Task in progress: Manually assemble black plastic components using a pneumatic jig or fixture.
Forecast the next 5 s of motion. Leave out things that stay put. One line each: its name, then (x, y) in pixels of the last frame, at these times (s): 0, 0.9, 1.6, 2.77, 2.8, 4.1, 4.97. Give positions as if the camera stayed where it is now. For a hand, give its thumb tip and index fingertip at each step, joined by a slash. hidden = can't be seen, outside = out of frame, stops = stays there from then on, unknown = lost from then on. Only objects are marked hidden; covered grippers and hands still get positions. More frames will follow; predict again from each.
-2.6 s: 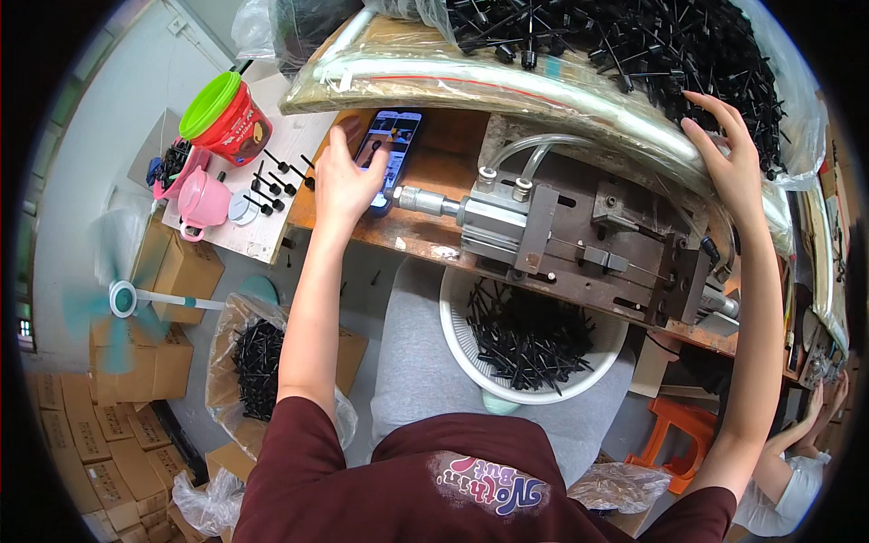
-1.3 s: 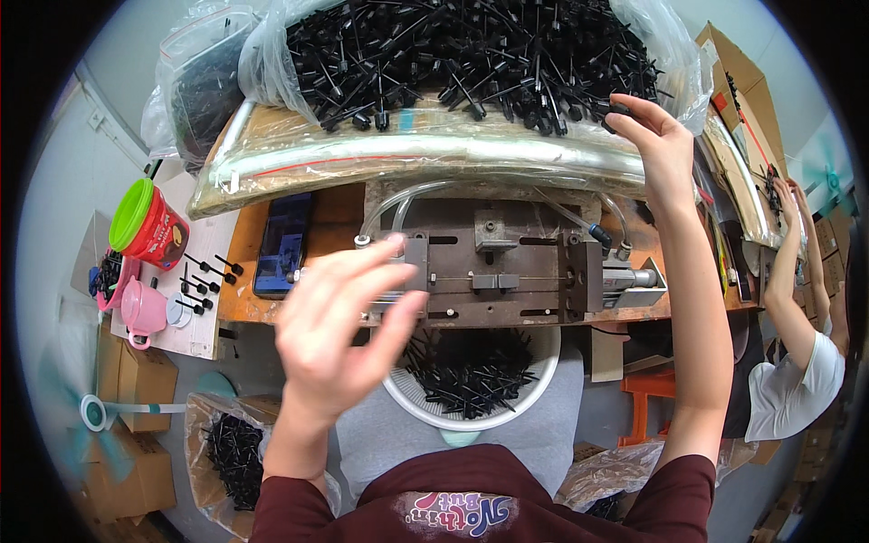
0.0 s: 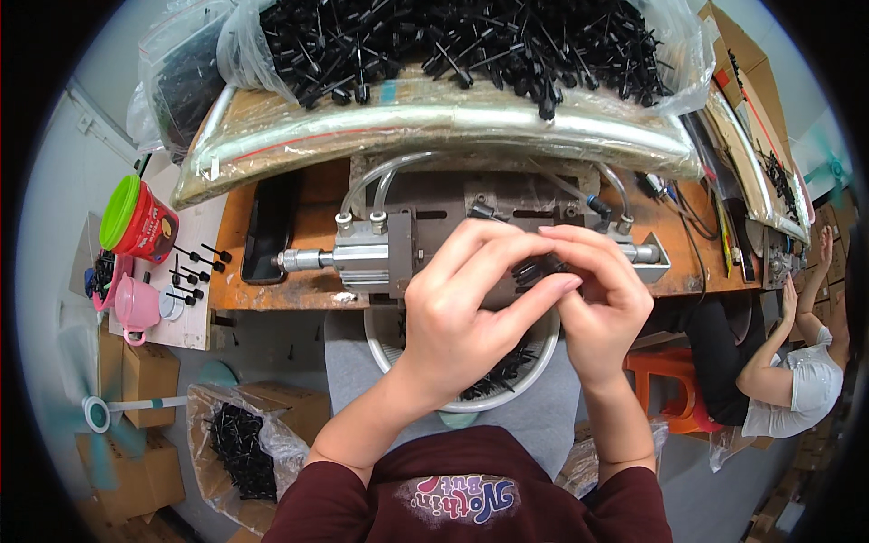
bunch of black plastic wands: (539, 269) (614, 285) (591, 325) hidden hidden hidden hidden
left hand: (553, 279)/(547, 240) (487, 336)/(492, 309) (498, 339)/(506, 300) (518, 277)/(513, 241) (522, 244)/(517, 207) (491, 331)/(493, 309) (522, 331)/(520, 287)
right hand: (549, 267)/(549, 242) (613, 299)/(615, 273) (596, 333)/(581, 311) (528, 339)/(544, 317) (524, 337)/(538, 317) (529, 88)/(550, 48) (627, 127)/(623, 114)

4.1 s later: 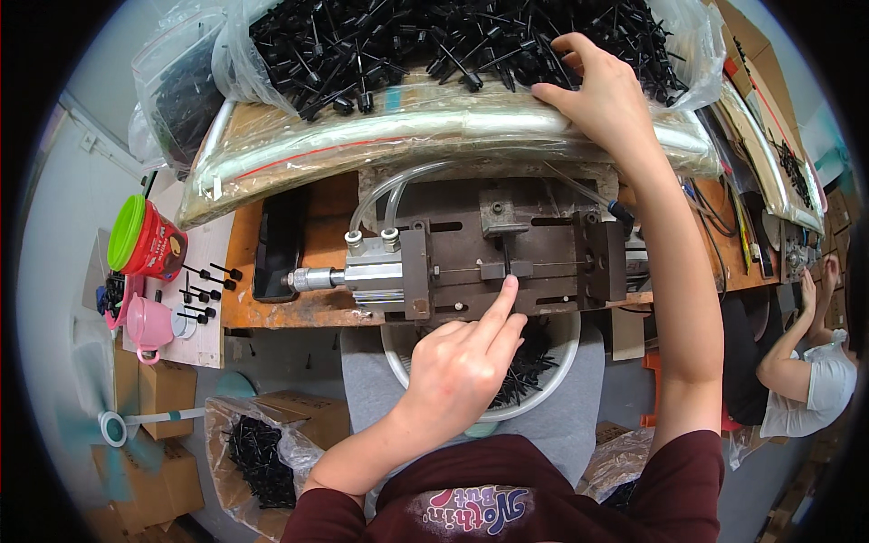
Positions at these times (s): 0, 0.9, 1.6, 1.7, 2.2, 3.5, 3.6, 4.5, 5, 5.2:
black plastic wand: (508, 261) (509, 278) hidden hidden hidden hidden hidden hidden hidden hidden
black plastic wand: hidden hidden (501, 287) (504, 281) (507, 261) hidden hidden hidden hidden hidden
black plastic wand: hidden hidden (552, 308) (583, 313) (598, 324) (507, 259) (509, 258) hidden hidden hidden
bunch of black plastic wands: hidden hidden hidden hidden hidden (603, 96) (617, 98) (476, 285) (498, 316) (443, 347)
black plastic wand: hidden hidden hidden hidden hidden hidden hidden (552, 274) (556, 308) (567, 303)
left hand: (511, 345)/(514, 324) (544, 347)/(542, 304) (517, 354)/(518, 326) (508, 353)/(516, 325) (507, 340)/(511, 315) (516, 334)/(512, 315) (516, 333)/(511, 314) (485, 293)/(536, 276) (514, 326)/(532, 324) (473, 341)/(489, 356)
right hand: (540, 87)/(559, 44) (647, 127)/(641, 112) (544, 337)/(540, 315) (568, 332)/(568, 310) (587, 328)/(589, 309) (600, 99)/(596, 79) (608, 100)/(606, 80) (512, 331)/(516, 275) (533, 356)/(536, 309) (538, 355)/(545, 311)

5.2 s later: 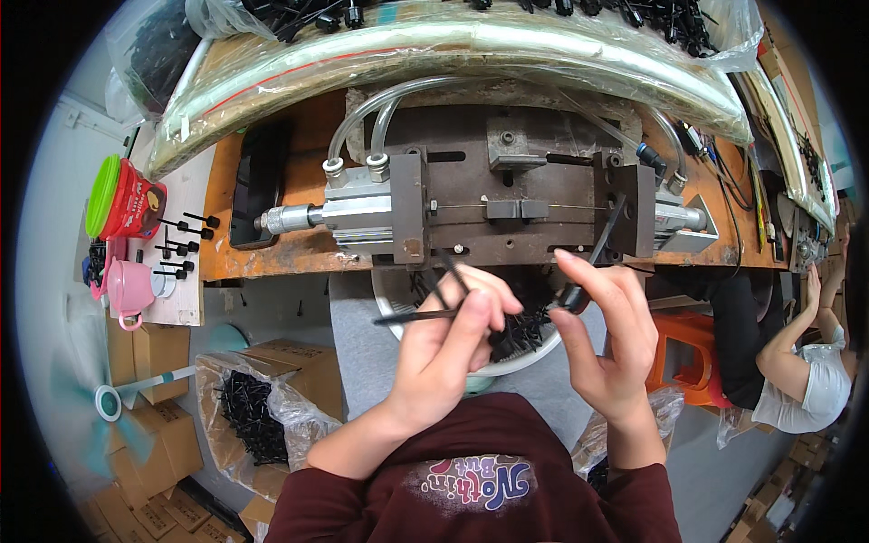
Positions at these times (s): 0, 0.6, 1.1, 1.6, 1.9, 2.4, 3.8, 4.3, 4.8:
bunch of black plastic wands: (441, 299) (406, 305) (452, 295) (409, 276) (384, 287) (456, 323) (519, 191) (521, 189) hidden
black plastic wand: (595, 255) (518, 200) (517, 222) hidden hidden hidden hidden hidden hidden
black plastic wand: hidden (444, 315) (482, 304) (520, 200) (519, 202) hidden hidden hidden hidden
black plastic wand: hidden hidden hidden hidden (378, 266) (540, 250) hidden hidden hidden
black plastic wand: hidden hidden hidden hidden hidden hidden (580, 7) (663, 14) (521, 237)
left hand: (477, 293)/(495, 311) (425, 291)/(461, 330) (476, 292)/(509, 312) (422, 285)/(460, 336) (422, 292)/(456, 264) (464, 297)/(495, 274) (515, 287)/(521, 262) (537, 288)/(539, 238) (544, 319)/(539, 293)
right hand: (550, 312)/(564, 262) (532, 292)/(526, 266) (515, 373)/(508, 345) (526, 285)/(526, 266) (528, 297)/(521, 261) (536, 319)/(539, 290) (575, 13)/outside (653, 22)/(646, 9) (544, 285)/(525, 267)

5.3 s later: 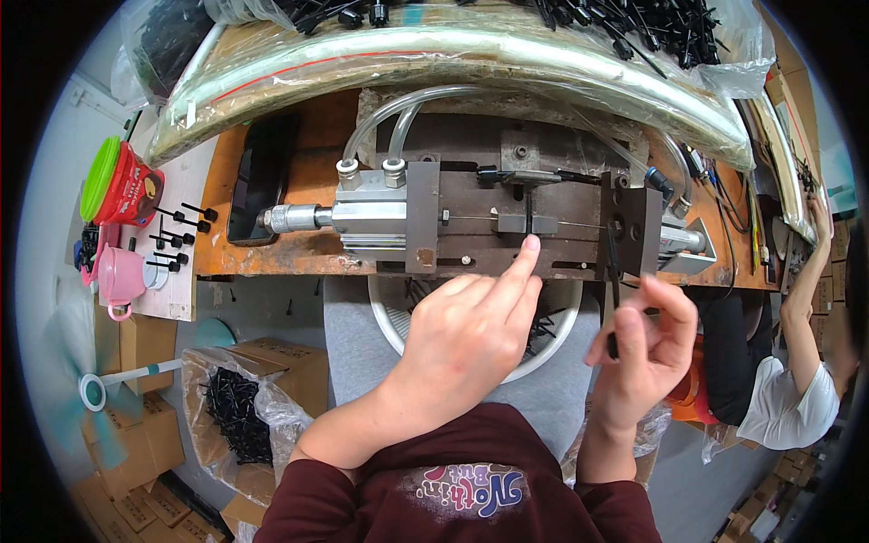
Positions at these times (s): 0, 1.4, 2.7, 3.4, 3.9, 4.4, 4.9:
black plastic wand: (614, 292) (527, 210) hidden hidden hidden hidden hidden
black plastic wand: (513, 176) (505, 184) (527, 211) (538, 271) hidden hidden hidden
bunch of black plastic wands: hidden hidden (645, 26) (651, 7) (602, 233) (631, 303) (655, 302)
left hand: (519, 309)/(526, 282) (512, 279)/(520, 220) (522, 301)/(527, 277) (522, 365)/(526, 339) (545, 316)/(559, 264) (515, 322)/(527, 291) (522, 303)/(527, 276)
right hand: (616, 313)/(639, 285) (534, 300)/(528, 276) (647, 42)/(652, 16) (663, 23)/(667, 16) (574, 210)/(552, 242) (614, 283)/(575, 306) (637, 302)/(593, 336)

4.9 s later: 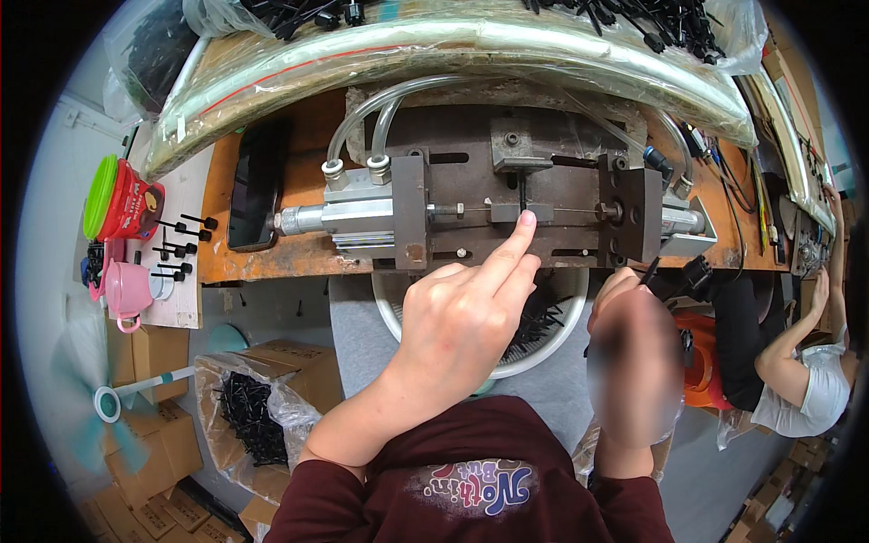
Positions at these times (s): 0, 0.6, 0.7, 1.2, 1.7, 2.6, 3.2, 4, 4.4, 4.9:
bunch of black plastic wands: (659, 288) (641, 301) (640, 304) (619, 326) (637, 345) (609, 338) (636, 347) (598, 359) (530, 216) (521, 198)
black plastic wand: hidden (527, 239) (522, 217) (523, 207) hidden hidden hidden hidden hidden hidden
black plastic wand: hidden hidden hidden hidden (532, 313) (521, 226) hidden hidden hidden hidden
left hand: (522, 293)/(525, 265) (517, 331)/(536, 296) (517, 310)/(529, 276) (532, 309)/(538, 269) (515, 385)/(526, 333) (546, 391)/(573, 363) (501, 326)/(515, 288) (563, 387)/(588, 341) (522, 326)/(548, 286) (517, 288)/(523, 263)
right hand: (640, 288)/(596, 325) (622, 277)/(583, 305) (622, 285)/(588, 318) (579, 339)/(573, 346) (591, 322)/(575, 320) (619, 286)/(572, 335) (689, 317)/(591, 327) (598, 299)/(603, 252) (615, 58)/outside (606, 32)/(603, 12)

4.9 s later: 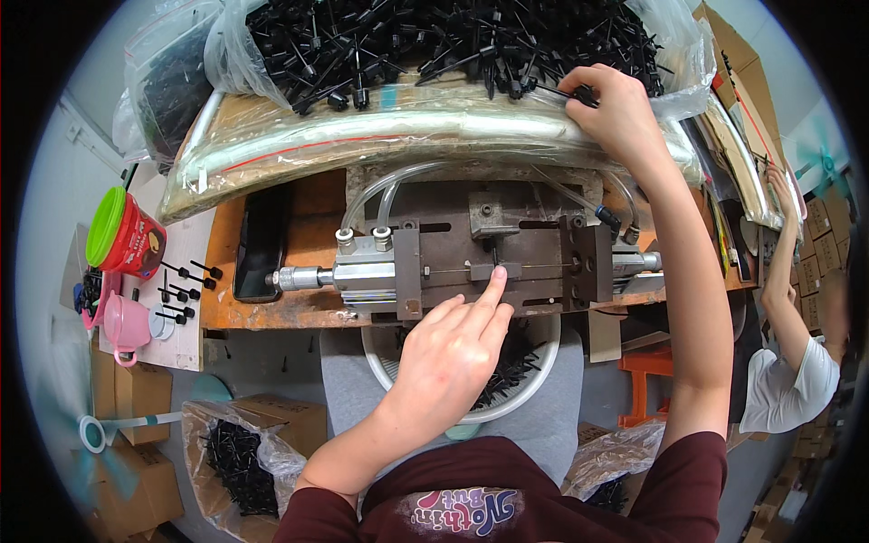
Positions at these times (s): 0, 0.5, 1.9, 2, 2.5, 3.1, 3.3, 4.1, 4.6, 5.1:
bunch of black plastic wands: (577, 95) (648, 94) (580, 316) (572, 321) (579, 320) (590, 305) (585, 308) (569, 277) (591, 313) (543, 374)
black plastic wand: hidden hidden hidden hidden (480, 337) (495, 269) (498, 263) hidden hidden hidden
black plastic wand: hidden hidden hidden hidden hidden hidden hidden (511, 308) (497, 262) (497, 301)
left hand: (496, 334)/(499, 312) (491, 337)/(499, 316) (505, 343)/(500, 319) (503, 343)/(502, 310) (460, 358)/(468, 318) (497, 345)/(499, 319) (501, 338)/(504, 312) (513, 386)/(526, 356) (502, 338)/(501, 315) (512, 409)/(525, 365)
right hand: (567, 104)/(565, 85) (650, 98)/(641, 88) (600, 349)/(596, 327) (597, 351)/(593, 332) (594, 343)/(585, 313) (593, 324)/(591, 291) (586, 329)/(584, 295) (574, 317)/(573, 277) (617, 328)/(597, 309) (588, 356)/(569, 312)

